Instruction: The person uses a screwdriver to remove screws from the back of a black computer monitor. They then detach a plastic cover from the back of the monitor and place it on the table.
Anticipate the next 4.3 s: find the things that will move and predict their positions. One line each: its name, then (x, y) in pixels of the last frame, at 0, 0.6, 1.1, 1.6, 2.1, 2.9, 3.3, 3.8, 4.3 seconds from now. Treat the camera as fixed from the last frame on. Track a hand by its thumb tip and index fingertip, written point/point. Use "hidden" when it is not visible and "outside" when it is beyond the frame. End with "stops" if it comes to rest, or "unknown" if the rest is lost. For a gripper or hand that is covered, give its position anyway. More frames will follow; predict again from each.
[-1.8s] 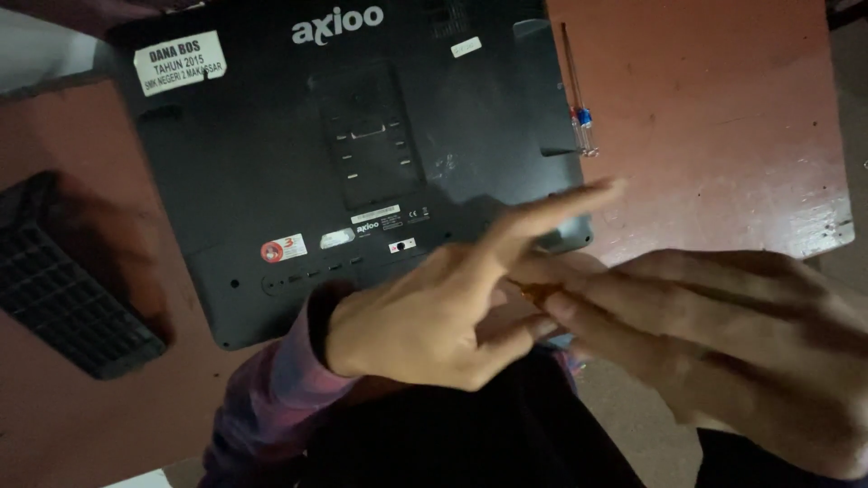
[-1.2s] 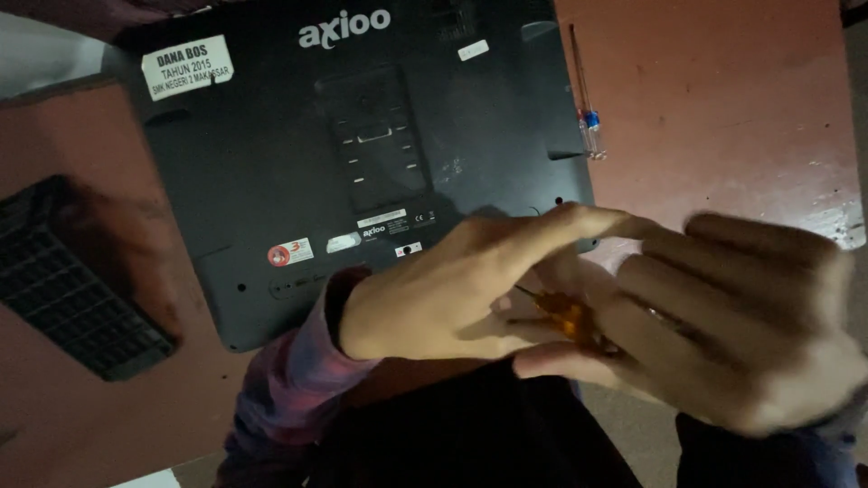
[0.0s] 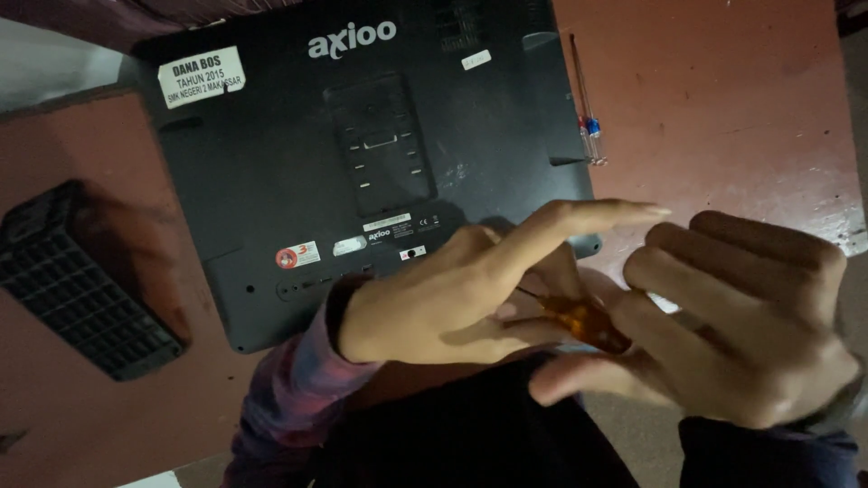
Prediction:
orange-handled screwdriver: (570, 313) (544, 317) (564, 310) (605, 231) (497, 214) (539, 248) (526, 246) (399, 330) (372, 350)
left hand: (588, 357)/(636, 211) (572, 350)/(627, 213) (553, 335)/(600, 201) (336, 193)/(335, 167) (362, 211)/(368, 191) (399, 220)/(394, 217) (399, 218)/(388, 216) (352, 316)/(335, 304) (364, 313)/(323, 298)
right hand: (536, 401)/(614, 306) (565, 386)/(570, 296) (588, 376)/(585, 318) (597, 235)/(589, 210) (493, 217)/(549, 201) (554, 241)/(645, 209) (528, 245)/(617, 209) (420, 350)/(391, 301) (403, 369)/(361, 341)

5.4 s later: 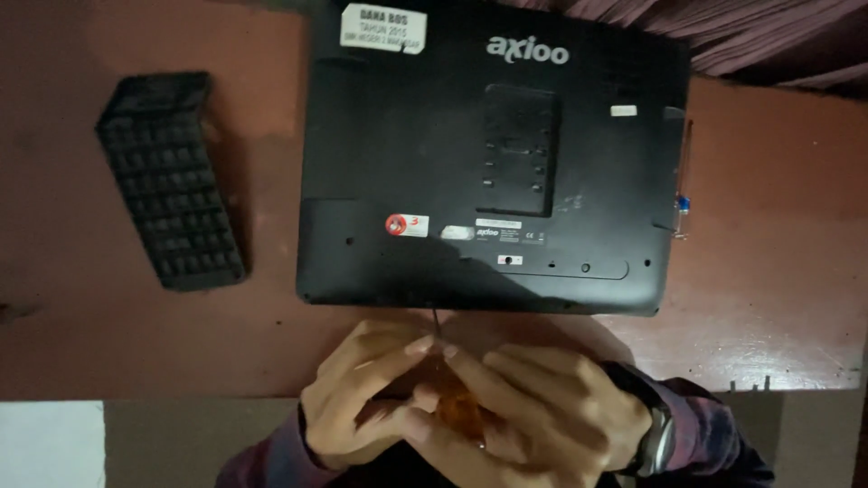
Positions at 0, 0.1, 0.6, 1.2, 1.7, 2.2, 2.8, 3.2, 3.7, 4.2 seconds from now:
orange-handled screwdriver: (454, 400) (458, 396) (472, 357) (431, 359) (483, 337) (486, 334) (465, 342) (560, 314) (650, 287) (718, 267)
left hand: (423, 414)/(423, 342) (429, 391)/(418, 343) (471, 373)/(425, 293) (451, 393)/(422, 320) (472, 390)/(433, 259) (500, 397)/(459, 251) (464, 383)/(451, 284) (466, 375)/(454, 288) (478, 383)/(476, 278) (493, 321)/(491, 212)
right hand: (416, 408)/(413, 409) (428, 413)/(415, 406) (454, 408)/(512, 395) (469, 475)/(467, 412) (488, 427)/(490, 416) (464, 401)/(528, 356) (477, 442)/(470, 372) (483, 414)/(473, 387) (518, 428)/(502, 378) (817, 301)/(738, 246)

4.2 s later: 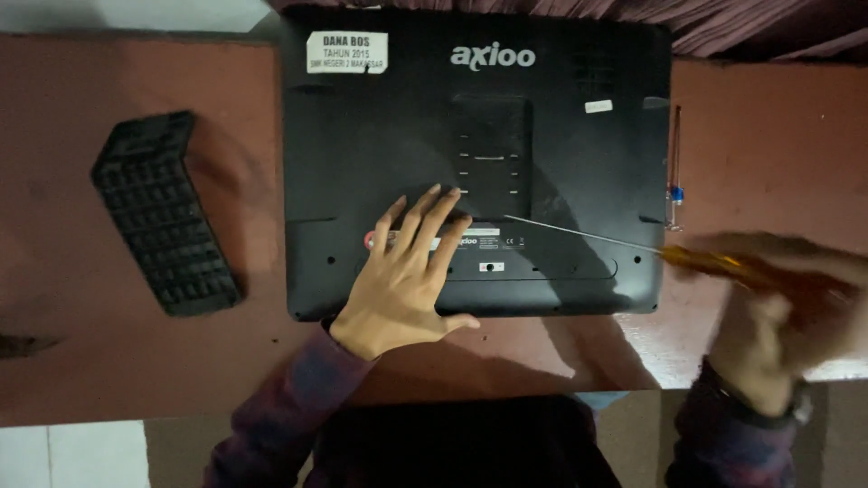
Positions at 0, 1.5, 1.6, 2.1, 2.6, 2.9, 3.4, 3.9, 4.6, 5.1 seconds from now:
orange-handled screwdriver: (698, 260) (739, 220) (743, 223) (717, 235) (670, 203) (661, 128) outside outside outside outside
left hand: (481, 326)/(467, 218) (477, 200)/(492, 180) (471, 192)/(488, 170) (461, 188)/(478, 169) (425, 148)/(439, 149) (419, 92)/(429, 83) outside (429, 23)/outside (432, 15)/outside (433, 16)/outside
right hand: (796, 292)/(724, 236) outside/(844, 185) outside/(838, 193) (857, 257)/(825, 216) (712, 204)/(764, 178) (701, 137)/(757, 105) outside outside outside outside

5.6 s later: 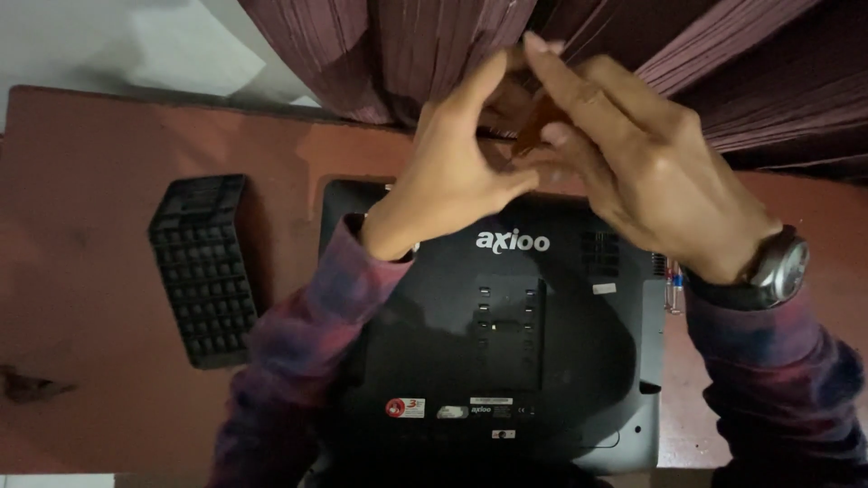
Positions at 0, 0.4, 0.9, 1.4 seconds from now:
orange-handled screwdriver: (534, 133) (550, 147) (550, 157) (535, 160)
left hand: (563, 166)/(550, 64) (572, 188)/(590, 49) (564, 200)/(606, 71) (563, 196)/(596, 62)
right hand: (548, 131)/(541, 50) (544, 160)/(554, 118) (583, 163)/(578, 135) (542, 194)/(558, 137)

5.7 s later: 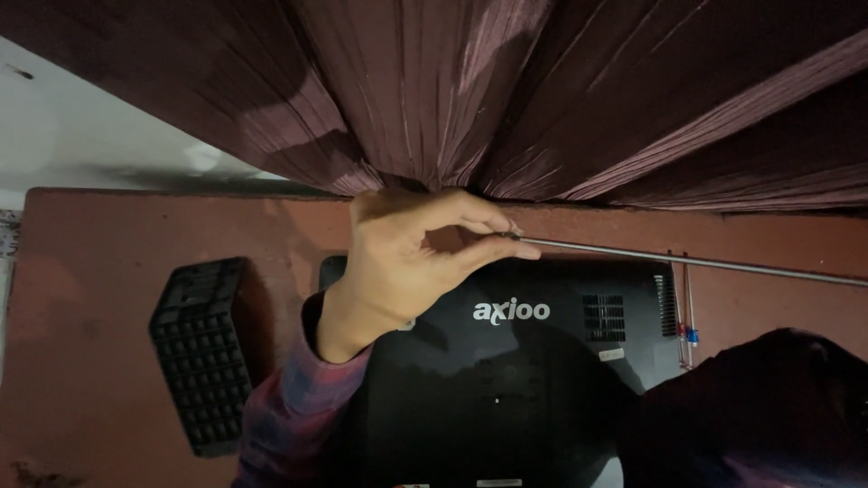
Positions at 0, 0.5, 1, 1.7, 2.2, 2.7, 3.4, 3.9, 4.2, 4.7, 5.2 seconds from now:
orange-handled screwdriver: hidden hidden (665, 167) (586, 182) (546, 195) (543, 217) (525, 222) (532, 223) (524, 233) (521, 247) (519, 242)
left hand: (534, 257)/(507, 232) (537, 242)/(512, 223) (519, 252)/(506, 240) (495, 242)/(490, 265) (492, 248)/(488, 263) (488, 238)/(456, 277) (490, 235)/(457, 276) (550, 279)/(526, 186) (546, 242)/(521, 145) (540, 261)/(538, 152) (557, 265)/(541, 153)

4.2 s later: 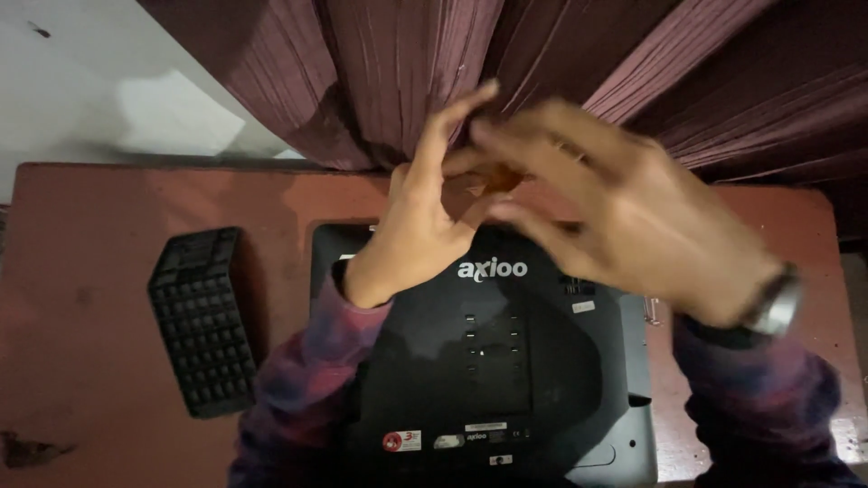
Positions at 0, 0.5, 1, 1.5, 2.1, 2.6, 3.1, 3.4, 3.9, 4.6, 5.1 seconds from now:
orange-handled screwdriver: (496, 179) (494, 195) (493, 192) (497, 192) (501, 193) (502, 202) (507, 197) (505, 186) (630, 327) (750, 422) hidden
black ribbed plastic stand cover: (201, 323) (201, 323) (201, 323) (201, 323) (201, 323) (201, 323) (201, 323) (201, 323) (175, 364) (285, 452) outside
left hand: (516, 191)/(491, 100) (511, 213)/(507, 112) (526, 216)/(509, 111) (523, 209)/(504, 119) (509, 212)/(496, 109) (514, 211)/(496, 107) (504, 224)/(500, 117) (447, 245)/(404, 166) (240, 387)/(113, 365) (283, 486)/(287, 453) (489, 469)/outside
right hand: (495, 205)/(496, 137) (517, 199)/(494, 176) (507, 190)/(522, 183) (471, 184)/(535, 162) (505, 217)/(503, 173) (522, 204)/(499, 186) (540, 189)/(537, 191) (494, 200)/(516, 182) (688, 323)/(675, 305) (798, 408)/(752, 391) (566, 463)/(568, 409)

